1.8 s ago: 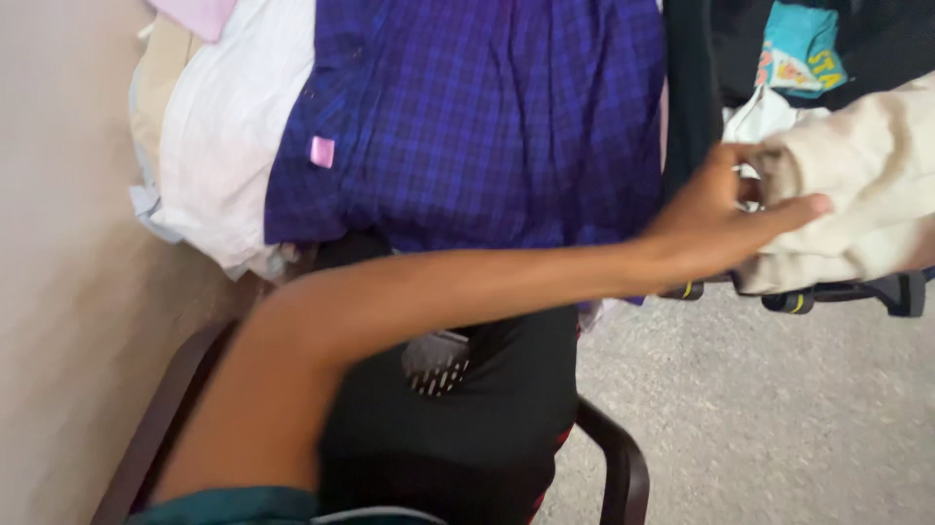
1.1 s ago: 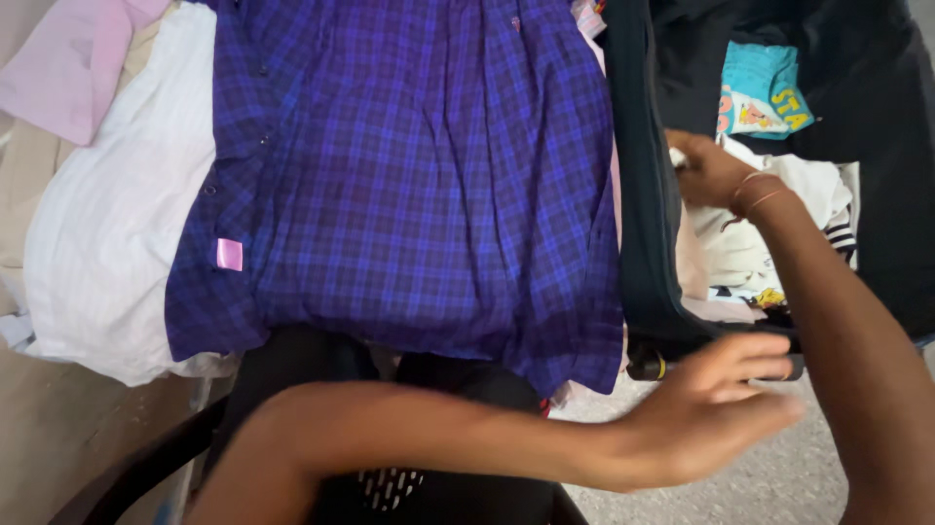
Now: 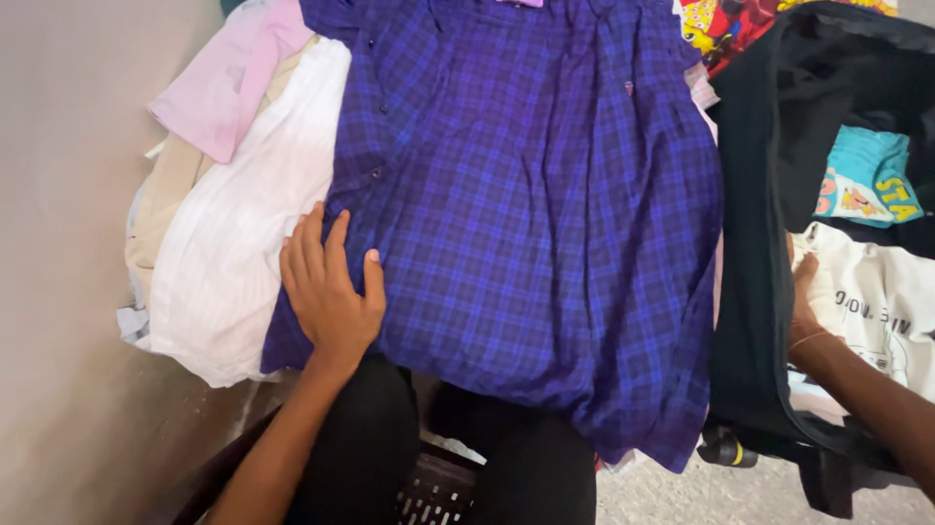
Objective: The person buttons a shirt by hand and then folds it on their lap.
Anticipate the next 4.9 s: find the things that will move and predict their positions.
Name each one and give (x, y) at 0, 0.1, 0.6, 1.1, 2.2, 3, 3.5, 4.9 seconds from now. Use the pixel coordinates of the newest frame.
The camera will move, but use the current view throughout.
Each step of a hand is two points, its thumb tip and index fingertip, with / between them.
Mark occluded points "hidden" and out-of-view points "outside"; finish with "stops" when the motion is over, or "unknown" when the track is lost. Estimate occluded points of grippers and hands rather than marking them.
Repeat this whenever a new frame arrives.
folded cream garment: (812, 289) (818, 281) (796, 277) (787, 393) stops
purple plaid shirt: (511, 204) (511, 204) (511, 204) (511, 204) (513, 221) (524, 302) (485, 344) (486, 295)
left hand: (371, 251)/(341, 213) (369, 249)/(334, 208) (345, 250)/(301, 217) (352, 274)/(300, 227) (295, 369)/(294, 377) outside outside (338, 479)/(325, 475)
right hand: (739, 321)/(743, 268) (744, 314)/(740, 268) (765, 255)/(778, 208) (733, 377)/(862, 359) (691, 428)/(692, 413) outside outside (609, 467)/(616, 454)

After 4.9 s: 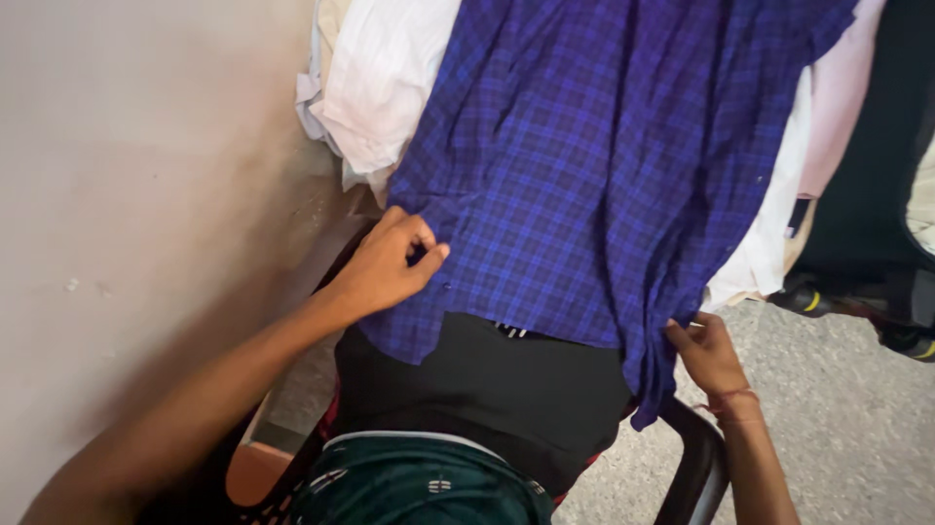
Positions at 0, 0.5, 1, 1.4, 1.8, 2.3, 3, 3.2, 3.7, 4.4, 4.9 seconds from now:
purple plaid shirt: (584, 139) (589, 154) (577, 134) (566, 122) (559, 133) (558, 142) stops
left hand: (439, 251)/(427, 247) (437, 275)/(426, 257) (481, 225)/(475, 223) (506, 256)/(503, 232) (508, 283)/(505, 248) (514, 291)/(511, 269) (513, 288)/(512, 264) (513, 289)/(511, 265) (514, 290)/(514, 265) (514, 293)/(515, 269) (510, 286)/(495, 257)
right hand: (670, 324)/(677, 318) (694, 346)/(704, 342) (582, 310)/(586, 294) (538, 284)/(541, 267) (546, 285)/(557, 265) (546, 283)/(559, 264) (539, 289)/(551, 267) (527, 295)/(551, 271) (529, 293)/(546, 274) (528, 291)/(535, 286) (531, 289)/(538, 291)

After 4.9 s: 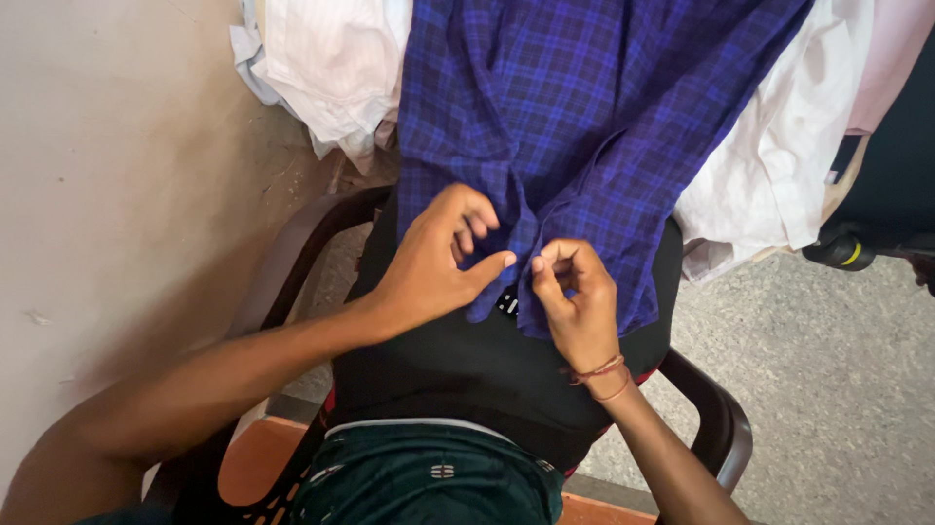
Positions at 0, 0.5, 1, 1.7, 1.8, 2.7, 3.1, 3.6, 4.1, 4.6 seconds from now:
purple plaid shirt: (558, 95) (559, 92) (557, 93) (562, 88) (564, 83) (568, 76) (562, 79) (559, 84) stops
left hand: (511, 260)/(493, 228) (522, 262)/(523, 252) (516, 257)/(521, 251) (521, 269)/(521, 259) (521, 267)/(519, 257) (518, 286)/(517, 291) (511, 217)/(504, 220) (518, 228)/(518, 228) stops
right hand: (535, 261)/(542, 263) (534, 262)/(536, 256) (530, 262)/(533, 251) (530, 265)/(536, 256) (530, 264)/(534, 254) (525, 266)/(530, 269) (521, 274)/(541, 254) (526, 273)/(551, 226) (528, 271)/(543, 225) (548, 270)/(537, 233)

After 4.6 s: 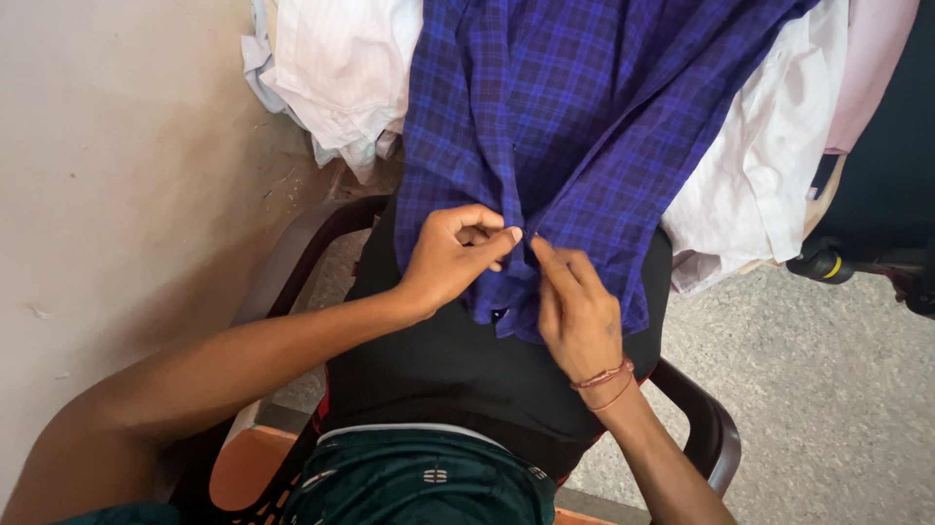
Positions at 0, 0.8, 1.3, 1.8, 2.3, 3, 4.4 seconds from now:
purple plaid shirt: (555, 102) (557, 96) (556, 93) (558, 102) (560, 106) (560, 109) (559, 166)
left hand: (517, 234)/(515, 238) (522, 243)/(518, 246) (518, 244)/(518, 246) (529, 260)/(527, 244) (527, 250)/(523, 249) (527, 242)/(528, 246) (390, 350)/(414, 320)
right hand: (547, 275)/(537, 240) (534, 260)/(537, 250) (527, 258)/(534, 250) (527, 256)/(539, 252) (526, 258)/(539, 253) (499, 298)/(551, 253) (621, 384)/(661, 350)

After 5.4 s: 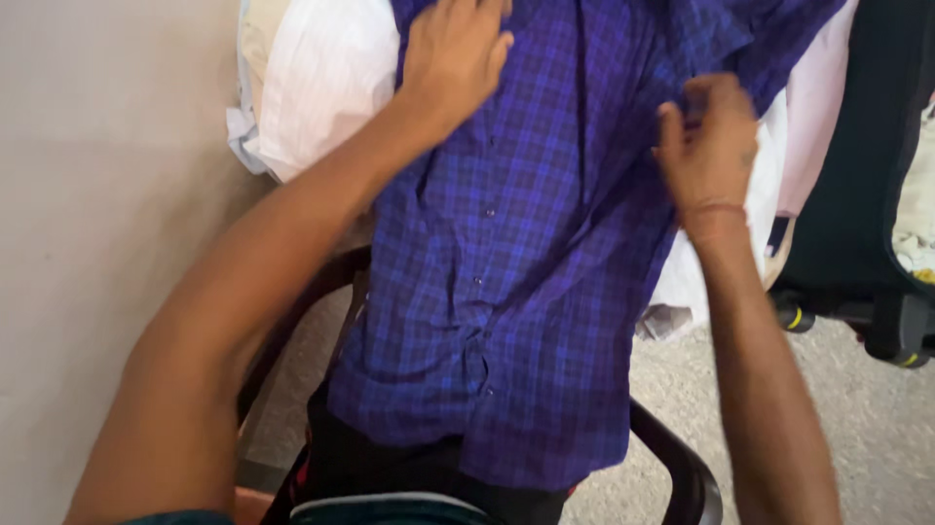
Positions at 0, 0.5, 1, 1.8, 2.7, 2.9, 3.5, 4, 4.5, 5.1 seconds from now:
purple plaid shirt: (523, 219) (523, 213) (539, 203) (523, 219) (532, 220) (530, 218) (528, 216) (532, 224) stops
right hand: (664, 109)/(692, 90) (693, 36)/(709, 7) outside (506, 275)/(540, 251) (520, 264)/(543, 250) (525, 262)/(545, 242) (560, 276)/(563, 253) (547, 281)/(548, 269) (539, 281)/(541, 266) (536, 286)/(537, 270)

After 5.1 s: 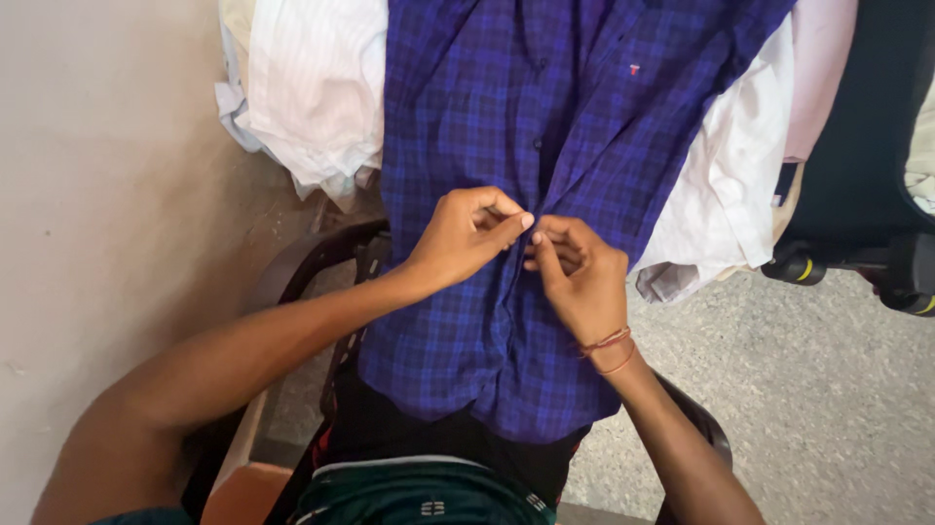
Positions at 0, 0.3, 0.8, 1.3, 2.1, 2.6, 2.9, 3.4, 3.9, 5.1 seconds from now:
left hand: (528, 219)/(525, 224) (523, 221)/(523, 227) (524, 226)/(525, 225) (523, 225)/(528, 228) (520, 185)/(508, 178) (545, 157)/(540, 166) (549, 157)/(550, 165) (538, 165)/(534, 172) (536, 161)/(531, 166) (551, 161)/(546, 162)
right hand: (537, 236)/(537, 221) (527, 236)/(533, 226) (526, 239)/(538, 228) (538, 239)/(534, 229) (525, 242)/(533, 232) (524, 244)/(534, 235) (555, 192)/(570, 190) (542, 181)/(563, 181) (561, 180)/(563, 174) (571, 172)/(563, 167)

